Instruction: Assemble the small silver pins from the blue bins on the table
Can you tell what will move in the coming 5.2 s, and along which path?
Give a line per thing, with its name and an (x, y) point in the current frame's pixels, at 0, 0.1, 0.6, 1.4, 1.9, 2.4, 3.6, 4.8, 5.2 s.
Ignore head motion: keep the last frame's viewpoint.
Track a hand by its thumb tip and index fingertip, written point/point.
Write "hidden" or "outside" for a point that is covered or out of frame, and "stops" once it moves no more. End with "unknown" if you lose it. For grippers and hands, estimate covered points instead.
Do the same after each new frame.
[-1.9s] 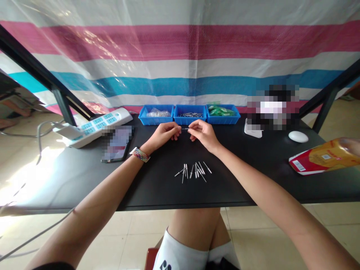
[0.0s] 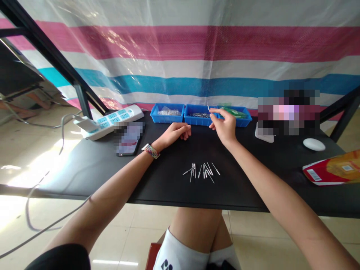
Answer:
small silver pin: hidden hidden (194, 168) (196, 139) (195, 129) (195, 127) (194, 129) hidden hidden
right hand: (210, 114)/(210, 114) (212, 113)/(211, 115) (196, 160)/(192, 162) (198, 140)/(198, 139) (196, 130)/(199, 129) (197, 125)/(199, 129) (195, 131)/(199, 130) (194, 160)/(189, 166) (199, 158)/(193, 162)

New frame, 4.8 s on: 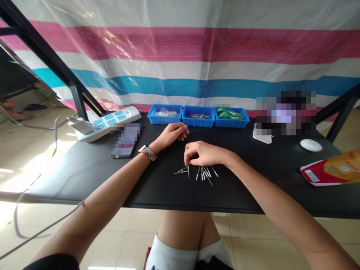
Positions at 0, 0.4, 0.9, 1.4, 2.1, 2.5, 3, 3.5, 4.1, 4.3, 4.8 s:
small silver pin: (188, 171) (188, 166) (192, 146) (193, 131) (192, 129) (193, 129) (192, 128) (203, 115) hidden hidden hidden
right hand: (192, 161)/(187, 168) (197, 159)/(191, 164) (196, 144)/(195, 141) (191, 130)/(195, 132) (192, 128)/(195, 131) (194, 127)/(197, 131) (193, 130)/(197, 130) (206, 117)/(208, 119) (188, 159)/(187, 159) (182, 169)/(181, 170) (186, 168)/(182, 169)

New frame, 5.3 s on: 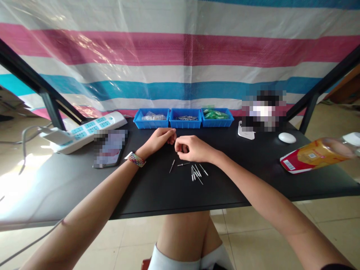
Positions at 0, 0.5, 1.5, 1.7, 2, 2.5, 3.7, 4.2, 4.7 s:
small silver pin: (178, 150) (181, 133) (180, 133) (181, 133) (181, 133) (180, 133) (181, 135) (180, 133) (192, 112)
left hand: (177, 130)/(175, 141) (180, 137)/(177, 138) (178, 132)/(175, 141) (179, 132)/(178, 140) (179, 132)/(176, 136) (179, 131)/(176, 138) (177, 131)/(176, 139) stops
right hand: (181, 155)/(180, 154) (182, 132)/(185, 132) (181, 134)/(186, 133) (181, 133)/(185, 134) (182, 130)/(184, 136) (182, 131)/(185, 135) (184, 133)/(187, 127) (181, 133)/(184, 132) (195, 114)/(193, 113)

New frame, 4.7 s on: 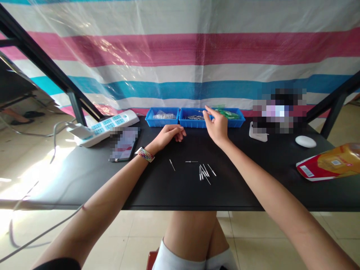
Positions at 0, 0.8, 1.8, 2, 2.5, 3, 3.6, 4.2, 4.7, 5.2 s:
small silver pin: (192, 161) (191, 157) (190, 132) (189, 131) (190, 131) (190, 131) (199, 112) hidden hidden hidden
small silver pin: (172, 165) (172, 165) (172, 165) (172, 165) (172, 165) (172, 165) (172, 165) (175, 166) (181, 152) (189, 136)
left hand: (185, 128)/(185, 136) (186, 129)/(185, 136) (189, 130)/(184, 137) (187, 128)/(184, 136) (188, 129)/(185, 137) (187, 131)/(184, 136) (186, 128)/(185, 138) (184, 125)/(184, 135) (186, 127)/(185, 136) (189, 137)/(186, 137)
right hand: (205, 113)/(202, 112) (191, 158)/(191, 158) (189, 133)/(193, 132) (192, 129)/(194, 134) (191, 131)/(194, 131) (192, 127)/(194, 134) (202, 116)/(202, 116) (177, 162)/(172, 166) (187, 149)/(186, 152) (190, 137)/(192, 137)

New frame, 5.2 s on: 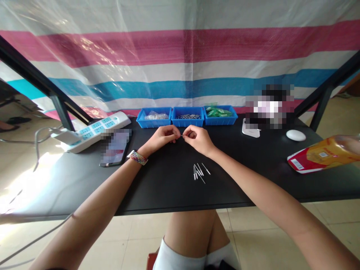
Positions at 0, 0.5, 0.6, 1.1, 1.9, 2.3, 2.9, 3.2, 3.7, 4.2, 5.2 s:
small silver pin: (182, 136) (182, 130) (183, 130) (182, 130) (181, 129) (182, 130) (183, 131) (187, 126) hidden hidden hidden
left hand: (181, 137)/(179, 137) (182, 131)/(179, 135) (182, 132)/(178, 134) (180, 128)/(179, 138) (179, 128)/(179, 137) (181, 133)/(179, 132) (180, 128)/(178, 138) stops
right hand: (183, 137)/(185, 137) (184, 129)/(187, 134) (184, 128)/(187, 135) (184, 131)/(186, 131) (183, 133)/(185, 130) (185, 130)/(187, 130) (186, 132)/(189, 131) (190, 126)/(193, 126) (200, 118)/(197, 119) (200, 175)/(195, 177) (182, 153)/(184, 150)

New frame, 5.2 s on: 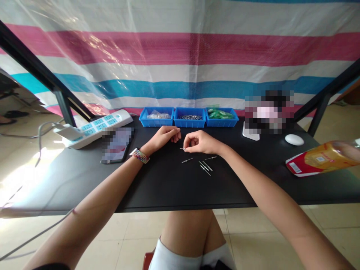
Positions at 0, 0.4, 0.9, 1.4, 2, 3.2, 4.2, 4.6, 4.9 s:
small silver pin: (183, 149) (185, 134) (185, 132) (186, 131) (184, 133) hidden hidden hidden hidden
small silver pin: (187, 160) (187, 160) (187, 160) (187, 160) (187, 160) (182, 136) (186, 135) (191, 130) (190, 131)
left hand: (182, 130)/(180, 139) (183, 131)/(181, 137) (183, 131)/(180, 138) (184, 132)/(180, 134) (184, 130)/(180, 138) (185, 136)/(181, 141) (187, 139)/(182, 137) (185, 135)/(182, 134) (184, 131)/(180, 135)
right hand: (184, 153)/(186, 150) (186, 134)/(189, 132) (186, 133)/(190, 131) (187, 129)/(190, 133) (186, 135)/(192, 134) (186, 138)/(185, 138) (186, 139)/(184, 136) (187, 129)/(190, 134) (187, 130)/(189, 133)

